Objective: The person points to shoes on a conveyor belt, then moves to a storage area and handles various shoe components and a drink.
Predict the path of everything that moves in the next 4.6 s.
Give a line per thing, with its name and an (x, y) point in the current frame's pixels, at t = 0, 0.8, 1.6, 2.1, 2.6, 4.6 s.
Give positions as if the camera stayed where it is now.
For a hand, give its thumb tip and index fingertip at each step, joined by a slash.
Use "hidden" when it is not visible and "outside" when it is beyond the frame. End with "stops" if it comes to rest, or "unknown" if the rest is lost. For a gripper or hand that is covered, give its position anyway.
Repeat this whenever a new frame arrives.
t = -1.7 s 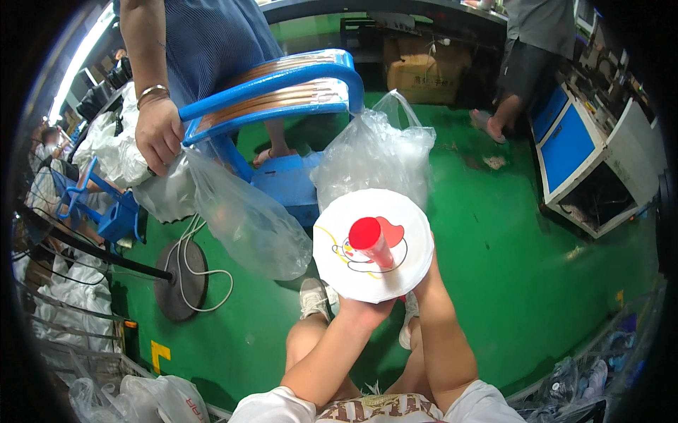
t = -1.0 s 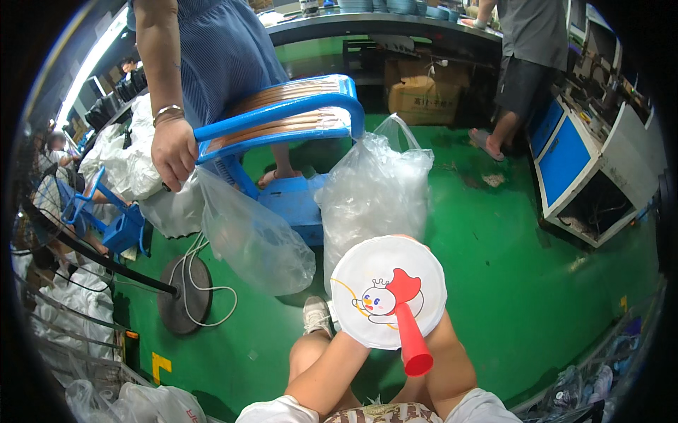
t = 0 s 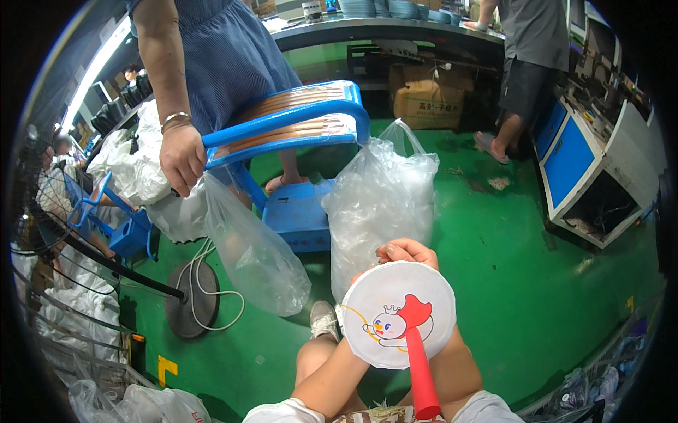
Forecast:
milk tea cup with cartoon lid and red straw: (398, 312) (400, 317) (403, 319) (405, 319) (403, 320) (402, 326)

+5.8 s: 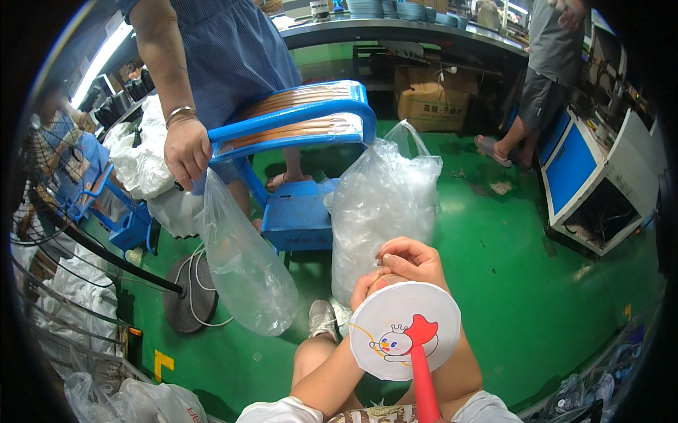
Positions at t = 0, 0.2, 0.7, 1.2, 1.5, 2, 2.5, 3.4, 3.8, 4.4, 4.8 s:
milk tea cup with cartoon lid and red straw: (404, 325) (405, 321) (403, 311) (398, 296) (397, 294) (393, 281) (374, 264) (383, 267) (381, 269) (381, 269) (397, 275)
left hand: (375, 275)/(391, 274) (379, 272)/(395, 269) (382, 265)/(397, 262) (381, 263)/(397, 261) (378, 264)/(395, 263) (371, 266)/(386, 267) (356, 266)/(378, 263) (362, 268)/(383, 263) (368, 268)/(383, 265) (359, 267)/(379, 260) (359, 268)/(389, 255)
right hand: (386, 260)/(383, 255) (389, 255)/(382, 255) (389, 248)/(380, 253) (386, 252)/(379, 248) (386, 254)/(380, 247) (389, 252)/(382, 247) (387, 246)/(381, 245) (392, 249)/(385, 244) (391, 248)/(384, 245) (385, 251)/(379, 244) (398, 245)/(391, 240)

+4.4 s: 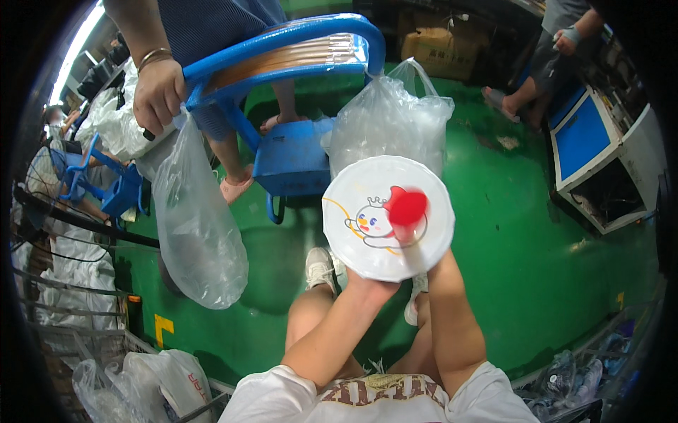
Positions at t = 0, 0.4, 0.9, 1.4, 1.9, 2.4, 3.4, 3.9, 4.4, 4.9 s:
milk tea cup with cartoon lid and red straw: (388, 219) (407, 226) (417, 218) (429, 224) (429, 224) (423, 218) (422, 212) (422, 209) (421, 204) (406, 198)
left hand: (363, 216)/(385, 208) (363, 216)/(397, 203) (373, 215)/(399, 205) (383, 218)/(407, 213) (379, 218)/(399, 217) (376, 216)/(402, 208) (377, 215)/(398, 213) (382, 212)/(403, 211) (380, 207)/(397, 211) (370, 203)/(389, 214)
right hand: (394, 198)/(386, 189) (408, 192)/(399, 186) (501, 230)/(497, 177) (469, 234)/(488, 216) (515, 205)/(496, 201) (508, 210)/(484, 193) (513, 182)/(487, 182) (477, 200)/(467, 195) (507, 172)/(489, 169) (475, 177)/(460, 164)

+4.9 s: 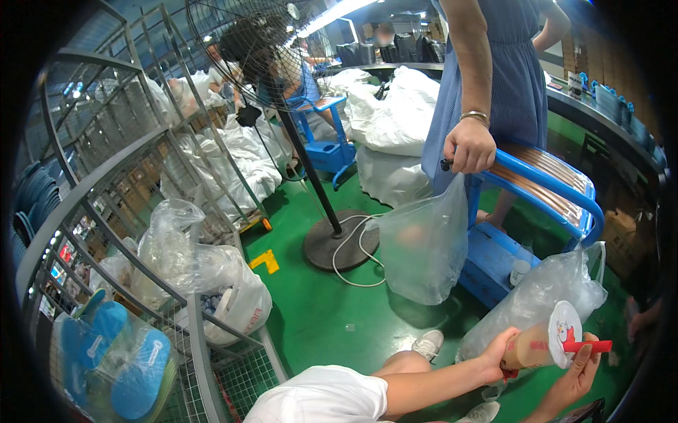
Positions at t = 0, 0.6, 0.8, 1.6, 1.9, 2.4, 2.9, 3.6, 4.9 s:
milk tea cup with cartoon lid and red straw: (541, 342) (545, 348) (545, 344) (545, 346) (545, 348) (545, 349) (546, 349) (545, 350) (529, 376)
right hand: (590, 347)/(587, 336) (601, 350)/(591, 348) (600, 347)/(595, 338) (598, 351)/(591, 341) (593, 352)/(590, 343) (598, 353)/(591, 344) (592, 355)/(587, 347) (592, 357)/(591, 347) (558, 390)/(571, 376)

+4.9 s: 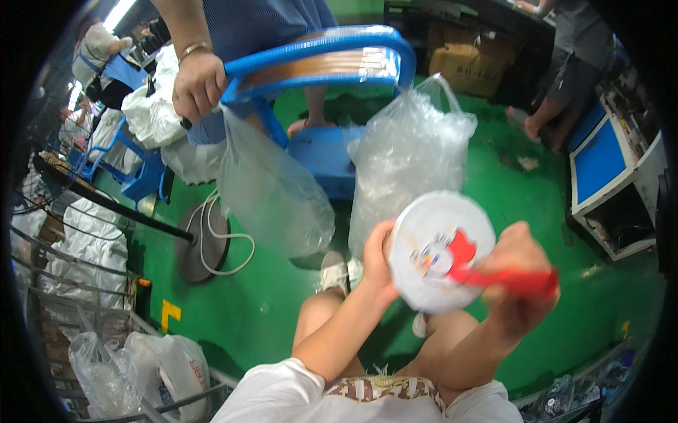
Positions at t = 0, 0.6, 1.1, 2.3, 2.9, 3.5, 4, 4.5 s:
milk tea cup with cartoon lid and red straw: (436, 253) (401, 292) (408, 288) (413, 287) (413, 283) (418, 281) (420, 288) (423, 276)
left hand: (390, 222)/(421, 218) (389, 223)/(419, 234) (389, 221)/(421, 231) (387, 220)/(417, 221) (388, 217)/(417, 218) (395, 221)/(418, 224) (403, 220)/(425, 230) (405, 236)/(425, 230)
right hand: (472, 292)/(482, 261) (429, 403)/(406, 385) (411, 395)/(408, 390) (401, 399)/(403, 395) (410, 399)/(408, 393) (415, 381)/(423, 378) (419, 380)/(426, 371) (432, 336)/(455, 301)

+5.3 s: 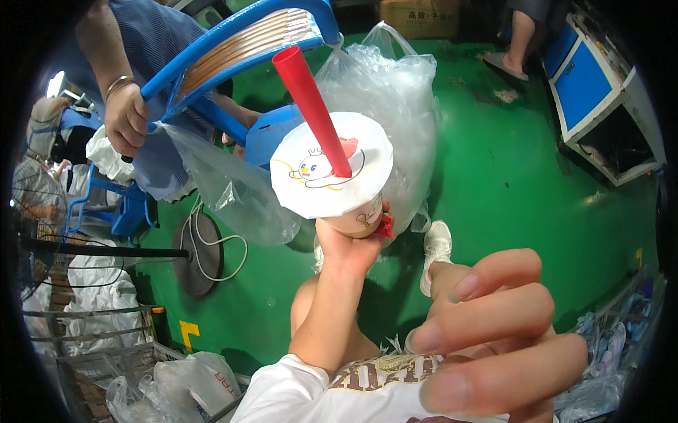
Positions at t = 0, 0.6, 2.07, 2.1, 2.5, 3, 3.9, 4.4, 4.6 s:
milk tea cup with cartoon lid and red straw: (337, 176) (329, 172) (375, 163) (376, 163) (350, 185) (346, 187) (361, 184) stops
left hand: (333, 191)/(360, 186) (322, 186)/(351, 174) (375, 213)/(349, 169) (381, 215)/(350, 169) (387, 214)/(328, 169) (375, 206)/(321, 167) (389, 208)/(345, 172) stops
right hand: (416, 361)/(431, 361) (413, 213)/(408, 162) (378, 206)/(398, 135) (378, 207)/(397, 137) (363, 232)/(370, 166) (365, 233)/(367, 182) (373, 236)/(390, 185) stops

